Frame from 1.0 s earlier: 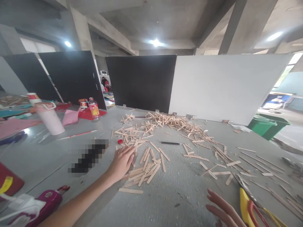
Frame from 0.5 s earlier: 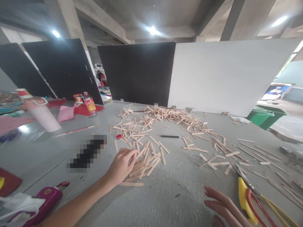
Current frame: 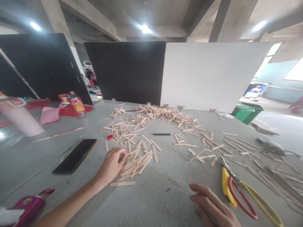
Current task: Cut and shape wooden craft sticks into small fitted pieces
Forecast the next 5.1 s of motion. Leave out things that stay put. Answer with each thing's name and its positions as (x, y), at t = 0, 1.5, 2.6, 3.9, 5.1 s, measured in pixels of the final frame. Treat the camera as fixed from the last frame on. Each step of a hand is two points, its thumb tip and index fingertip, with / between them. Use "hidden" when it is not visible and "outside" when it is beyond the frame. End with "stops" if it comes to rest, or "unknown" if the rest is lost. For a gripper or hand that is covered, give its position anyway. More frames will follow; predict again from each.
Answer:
black pen: (162, 134) (184, 164) (176, 152) (179, 153) (179, 153)
left hand: (130, 154)/(129, 150) (151, 183)/(151, 193) (135, 161)/(137, 159) (147, 168)/(145, 167) (136, 175)/(141, 177)

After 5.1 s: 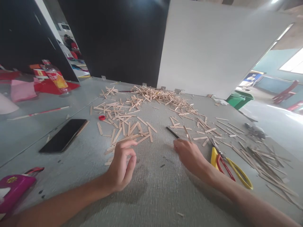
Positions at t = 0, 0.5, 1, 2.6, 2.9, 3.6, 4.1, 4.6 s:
black pen: (174, 134) (174, 134) (177, 132) (180, 132) stops
wooden craft stick: hidden (134, 204) hidden (135, 172) (151, 134) (138, 124) (154, 139) (174, 159)
left hand: (130, 155)/(135, 158) (129, 154)/(133, 157) (129, 151)/(133, 154) (149, 130)/(150, 125) unknown
right hand: (182, 148)/(179, 154) (147, 202)/(147, 206) (172, 140)/(173, 142) (145, 172)/(143, 176) (153, 138)/(153, 137) (139, 128)/(140, 125) (163, 148)/(162, 151) (182, 161)/(181, 167)

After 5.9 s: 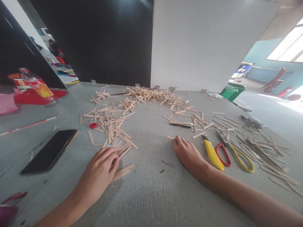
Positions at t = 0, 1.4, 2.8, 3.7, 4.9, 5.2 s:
black pen: (180, 125) (181, 125) (176, 154) (179, 157) (178, 154) (180, 150)
wooden craft stick: (123, 150) (152, 161) (155, 167) (156, 166) (157, 162) (160, 159)
left hand: (119, 157)/(122, 159) (141, 162)/(147, 163) (154, 182)/(161, 179) (153, 180)/(159, 175) (151, 177)/(160, 172) (157, 174)/(163, 174)
right hand: (181, 146)/(175, 148) (185, 138)/(183, 136) (158, 161)/(167, 165) (160, 160)/(169, 166) (160, 159)/(168, 163) (163, 156)/(171, 160)

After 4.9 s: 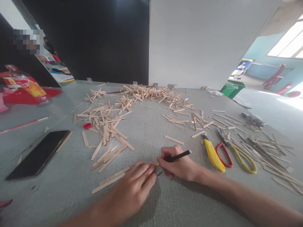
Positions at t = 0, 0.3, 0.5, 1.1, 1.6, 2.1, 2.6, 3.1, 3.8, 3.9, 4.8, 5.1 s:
black pen: (177, 157) (177, 151) (182, 151) (183, 152) (185, 152) (185, 151) (186, 152) (186, 152) (186, 151) (186, 151) (192, 145) (193, 144)
wooden craft stick: (154, 165) (158, 162) (163, 159) (163, 158) (164, 160) (163, 160) (164, 160) (164, 160) (164, 160) (164, 159) (170, 161) (170, 160)
left hand: (147, 182)/(157, 176) (154, 178)/(161, 178) (163, 172)/(165, 171) (166, 174)/(166, 173) (166, 178)/(166, 172) (167, 177)/(166, 173) (168, 177)/(166, 175) (167, 176)/(166, 173) (167, 177)/(166, 175) (168, 177)/(166, 175) (163, 173)/(171, 164) (166, 173)/(172, 170)
right hand: (157, 161)/(166, 166) (161, 158)/(169, 163) (165, 156)/(172, 159) (164, 154)/(174, 159) (164, 154)/(174, 160) (165, 155)/(174, 161) (166, 155)/(175, 161) (166, 155)/(175, 161) (166, 154)/(175, 161) (166, 155)/(175, 162) (170, 143)/(177, 153) (170, 142)/(177, 151)

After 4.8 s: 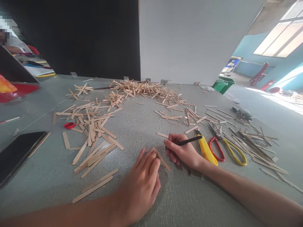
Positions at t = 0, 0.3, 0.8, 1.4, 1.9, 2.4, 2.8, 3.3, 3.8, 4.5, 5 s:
black pen: (185, 142) (185, 141) (185, 142) (185, 146) (182, 150) stops
left hand: (155, 173)/(163, 163) (158, 174)/(165, 169) (154, 166)/(160, 163) (151, 166)/(156, 143) (161, 174)/(160, 147) (163, 177)/(159, 148) (163, 177)/(162, 148) stops
right hand: (161, 141)/(169, 151) (161, 140)/(170, 149) (162, 138)/(170, 149) (160, 146)/(168, 150) (158, 152)/(169, 159) (158, 154)/(168, 161) (158, 155)/(167, 161) (158, 154)/(166, 161) (159, 154)/(166, 160) (158, 154)/(168, 162) (156, 156)/(167, 162)

